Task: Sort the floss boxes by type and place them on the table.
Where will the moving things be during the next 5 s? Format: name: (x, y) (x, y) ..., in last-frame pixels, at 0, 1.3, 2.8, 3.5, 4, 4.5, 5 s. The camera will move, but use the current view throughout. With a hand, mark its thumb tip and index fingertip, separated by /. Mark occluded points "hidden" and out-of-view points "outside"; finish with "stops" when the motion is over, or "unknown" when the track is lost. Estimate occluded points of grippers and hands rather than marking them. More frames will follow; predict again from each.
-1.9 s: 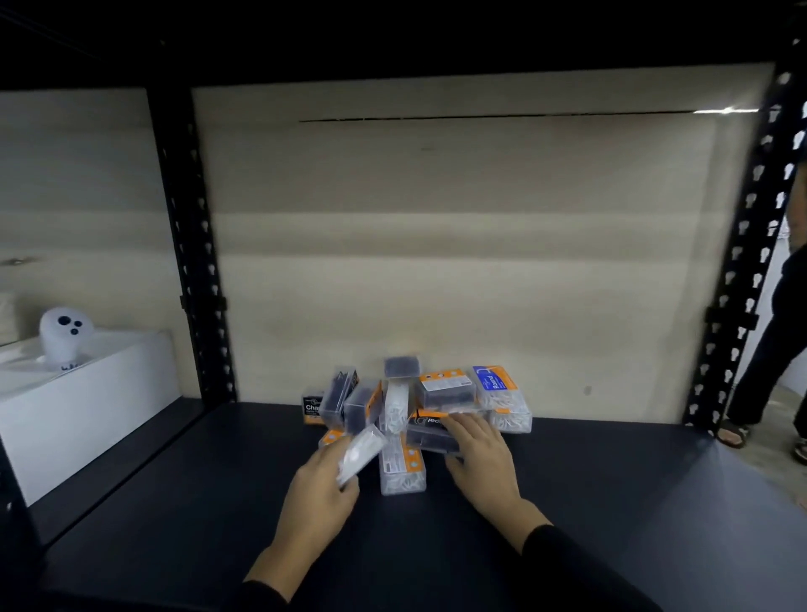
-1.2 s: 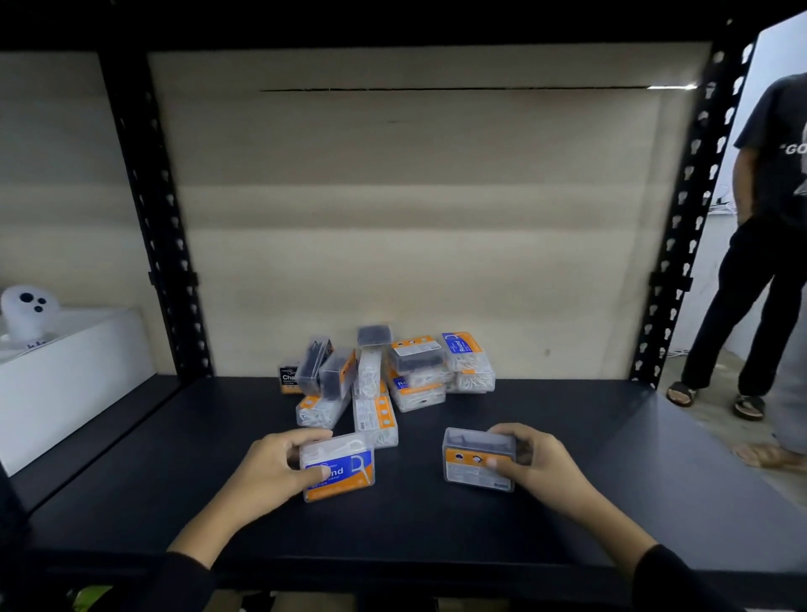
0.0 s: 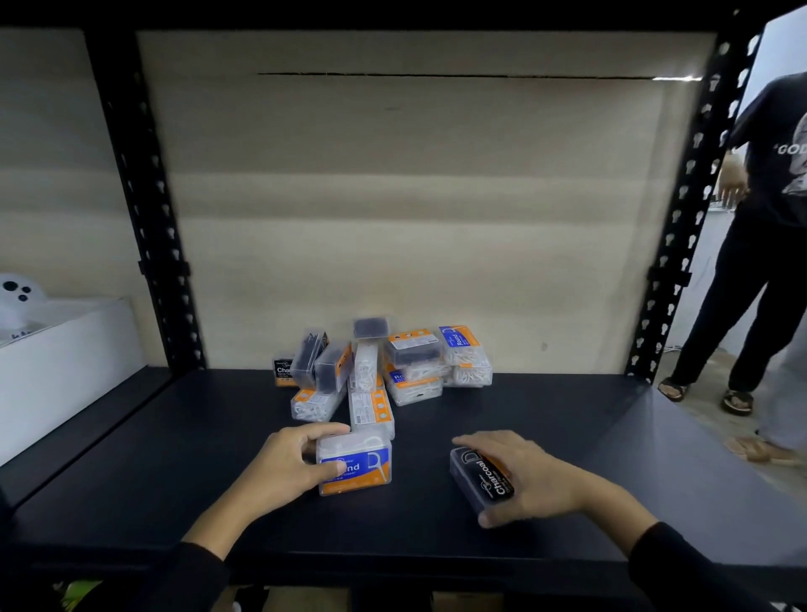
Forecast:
blue Round floss box: (354, 461) (444, 463) stops
black Charcoal floss box: (482, 481) (555, 468) stops
purple Smooth floss box: (371, 409) (371, 409) (374, 426) stops
blue Round floss box: (460, 341) (460, 341) (460, 347) (490, 357) (499, 409) (511, 420) (477, 418)
left hand: (346, 466)/(351, 426) (438, 465)/(445, 427) (382, 449)/(392, 405) (370, 454)/(372, 425) (355, 427)/(356, 401) stops
right hand: (477, 520)/(453, 436) (571, 479)/(556, 449) (474, 368)/(463, 342) (507, 364)/(511, 347) (528, 412)/(521, 405) (528, 392)/(528, 391) (467, 394)/(471, 381)

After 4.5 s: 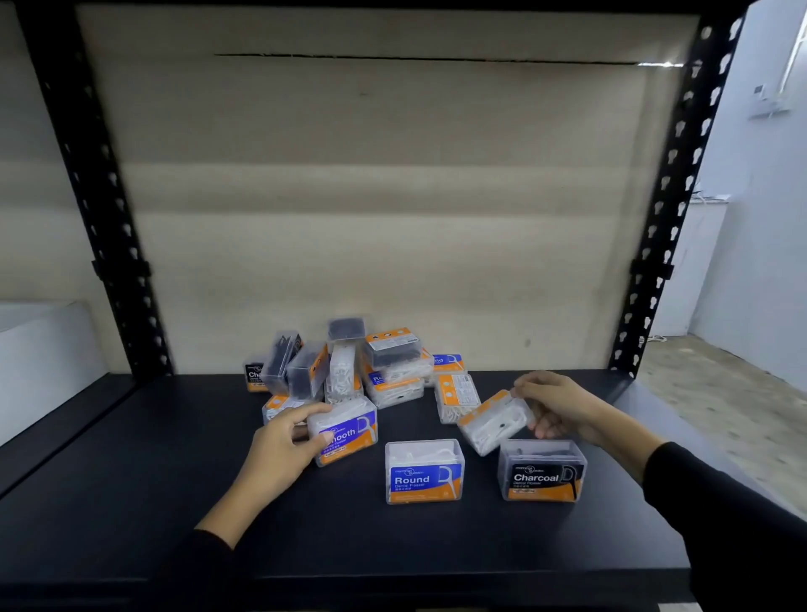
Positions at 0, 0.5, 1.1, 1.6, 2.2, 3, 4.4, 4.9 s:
purple Smooth floss box: (343, 430) (345, 430) (346, 430) (345, 431) (325, 444) (296, 478) stops
blue Round floss box: (494, 421) (458, 421) (445, 425) (447, 422) (420, 428) (410, 439) stops
black Charcoal floss box: (281, 360) (281, 360) (281, 360) (281, 360) (281, 360) (281, 360) (249, 374) (281, 411)
black Charcoal floss box: (392, 346) (392, 346) (392, 346) (392, 346) (392, 346) (392, 346) (401, 355) (412, 406)
left hand: (332, 435)/(333, 407) (335, 436)/(335, 407) (334, 435)/(335, 405) (330, 439)/(334, 404) (297, 457)/(313, 417) (277, 429)/(278, 401) (237, 395)/(226, 370) (255, 431)/(258, 402)
right hand: (511, 392)/(511, 391) (447, 397)/(451, 383) (458, 432)/(458, 396) (458, 433)/(463, 403) (447, 429)/(427, 409) (423, 404)/(413, 398) (407, 354)/(415, 343) (415, 406)/(423, 401)

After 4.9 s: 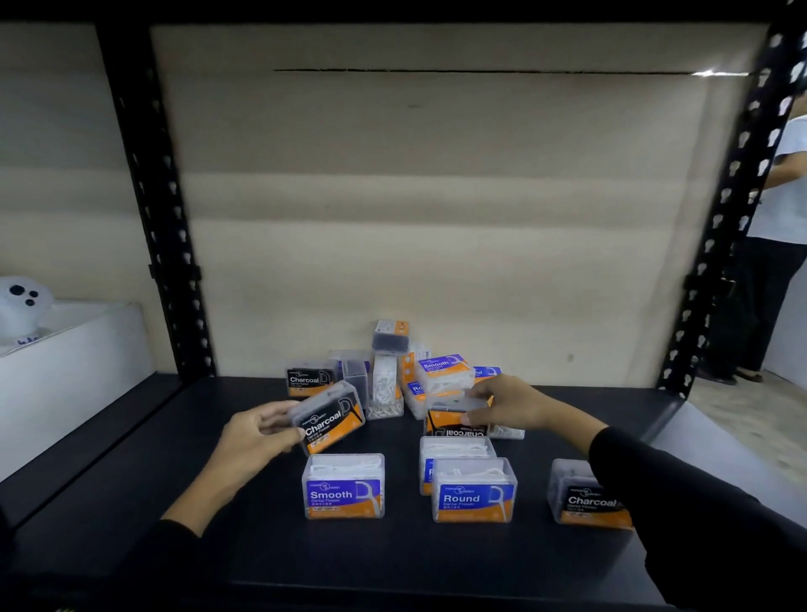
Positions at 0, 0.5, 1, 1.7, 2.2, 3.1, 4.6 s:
black Charcoal floss box: (328, 418) (342, 434) (342, 433) (361, 430) (413, 434) (567, 451) (581, 453)
black Charcoal floss box: (456, 419) (457, 420) (481, 427) (489, 435) (566, 445) (678, 476) (670, 497)
black Charcoal floss box: (391, 336) (391, 336) (391, 336) (391, 336) (391, 336) (391, 336) (413, 346)
left hand: (302, 437)/(306, 408) (318, 450)/(325, 418) (317, 451)/(322, 417) (334, 444)/(343, 411) (386, 436)/(398, 406) (540, 448)/(548, 429) (414, 353)/(425, 335)
right hand: (460, 419)/(467, 414) (474, 436)/(469, 420) (460, 411)/(452, 398) (505, 434)/(491, 412) (588, 445)/(567, 422) (710, 470)/(679, 447) (557, 401)/(548, 396)

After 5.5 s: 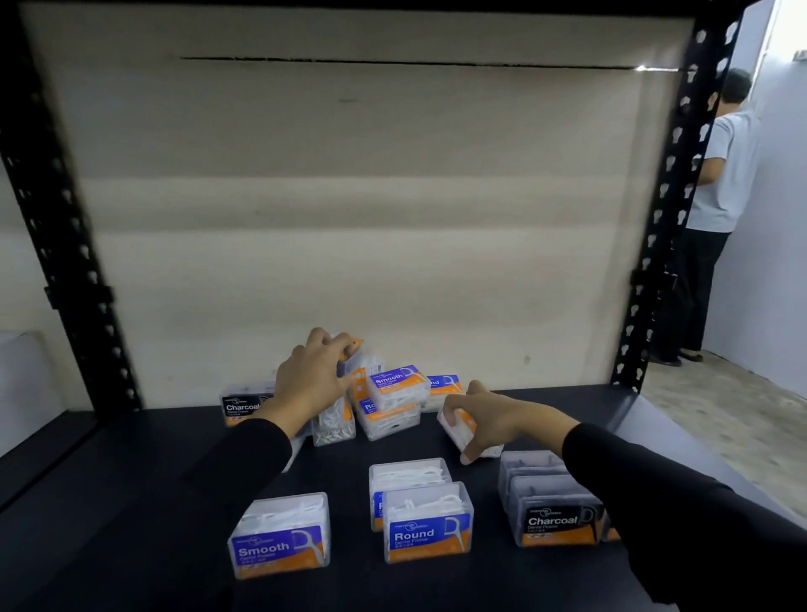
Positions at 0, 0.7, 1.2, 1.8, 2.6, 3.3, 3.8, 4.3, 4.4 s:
black Charcoal floss box: (354, 361) (365, 435) (371, 449) (388, 445) (425, 430) (478, 426) (514, 422) (579, 444) (582, 446)
blue Round floss box: (468, 432) (475, 433) (474, 433) (487, 440) (470, 450) (473, 449) (407, 443) (404, 450) (408, 450)
left hand: (352, 373)/(349, 351) (364, 406)/(363, 410) (353, 429)/(354, 424) (375, 435)/(379, 412) (418, 414)/(418, 395) (455, 444)/(462, 425) (383, 444)/(397, 429) (374, 458)/(406, 443) (379, 457)/(413, 444)
right hand: (461, 461)/(451, 425) (485, 418)/(479, 400) (477, 426)/(476, 409) (500, 433)/(488, 419) (474, 429)/(471, 421) (448, 418)/(425, 412) (541, 411)/(511, 402) (612, 441)/(570, 421) (616, 443)/(571, 422)

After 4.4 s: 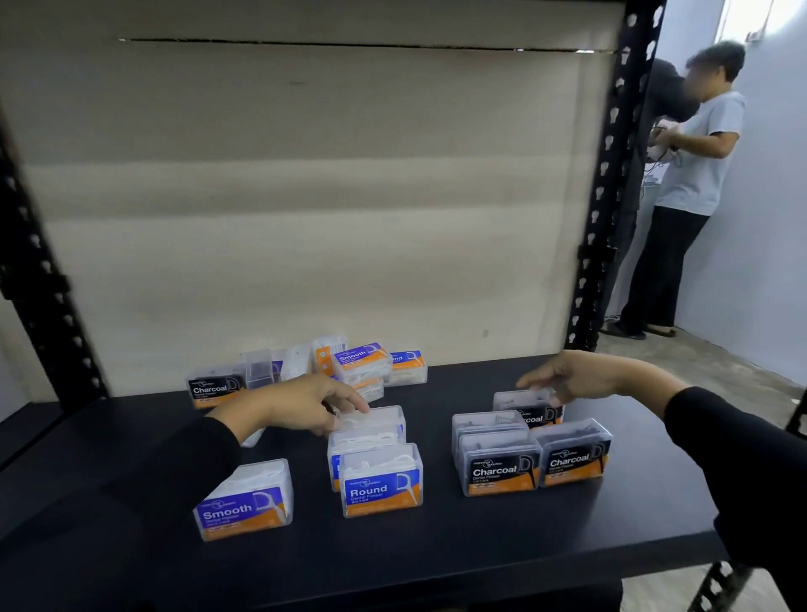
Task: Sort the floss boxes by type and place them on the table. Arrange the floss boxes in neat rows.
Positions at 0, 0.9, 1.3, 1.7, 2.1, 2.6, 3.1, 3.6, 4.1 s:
purple Smooth floss box: (245, 501) (240, 505) (212, 506) (193, 512) stops
black Charcoal floss box: (528, 406) (560, 417) (551, 419) stops
black Charcoal floss box: (258, 370) (258, 370) (258, 370) (258, 370) (260, 385) (259, 372) (215, 425) (227, 415) (238, 395)
purple Smooth floss box: (296, 362) (296, 362) (296, 362) (296, 362) (290, 369) (303, 382) (297, 409) (277, 444) (269, 433)
left hand: (338, 425)/(370, 412) (271, 508)/(289, 463) (235, 507)/(261, 475) (237, 439)/(247, 412) (239, 380)/(278, 356) (243, 379)/(251, 366) (228, 406)/(224, 394) (241, 401)/(239, 379) (248, 379)/(243, 358)
right hand: (557, 401)/(519, 386) (593, 411)/(551, 415) (551, 393)/(510, 389) (408, 382)/(390, 379) (289, 377)/(280, 346) (302, 369)/(294, 357) (301, 405)/(290, 372) (290, 439)/(271, 409) (286, 423)/(284, 400)

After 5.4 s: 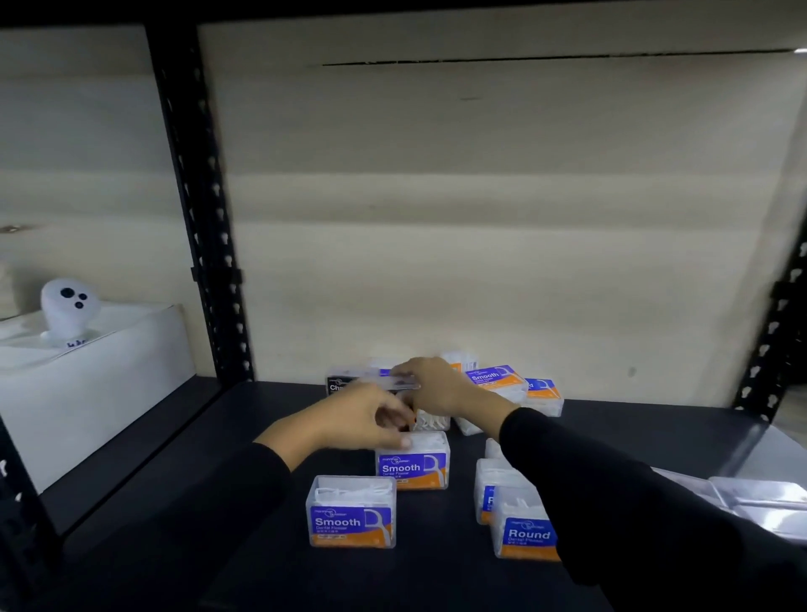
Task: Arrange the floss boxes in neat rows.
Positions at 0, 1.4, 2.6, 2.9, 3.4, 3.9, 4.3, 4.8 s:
black Charcoal floss box: (396, 384) (683, 480) (655, 457) stops
purple Smooth floss box: (412, 462) (367, 467) (353, 469) stops
purple Smooth floss box: (378, 430) (378, 430) (378, 430) (381, 423) (379, 414) (377, 426) stops
purple Smooth floss box: (496, 382) (496, 382) (496, 382) (491, 383) (512, 388) (532, 404) (549, 417) (528, 413)
left hand: (411, 442)/(418, 421) (368, 449)/(377, 457) (396, 410)/(381, 402) (399, 440)/(384, 402) (370, 435)/(374, 394) (403, 424)/(399, 393) (383, 422)/(386, 398) (384, 421)/(387, 394)
right hand: (400, 393)/(392, 367) (643, 447)/(627, 459) (521, 404)/(506, 371) (505, 419)/(481, 366) (513, 409)/(513, 378) (536, 410)/(528, 393) (544, 398)/(543, 401) (551, 391)/(547, 397)

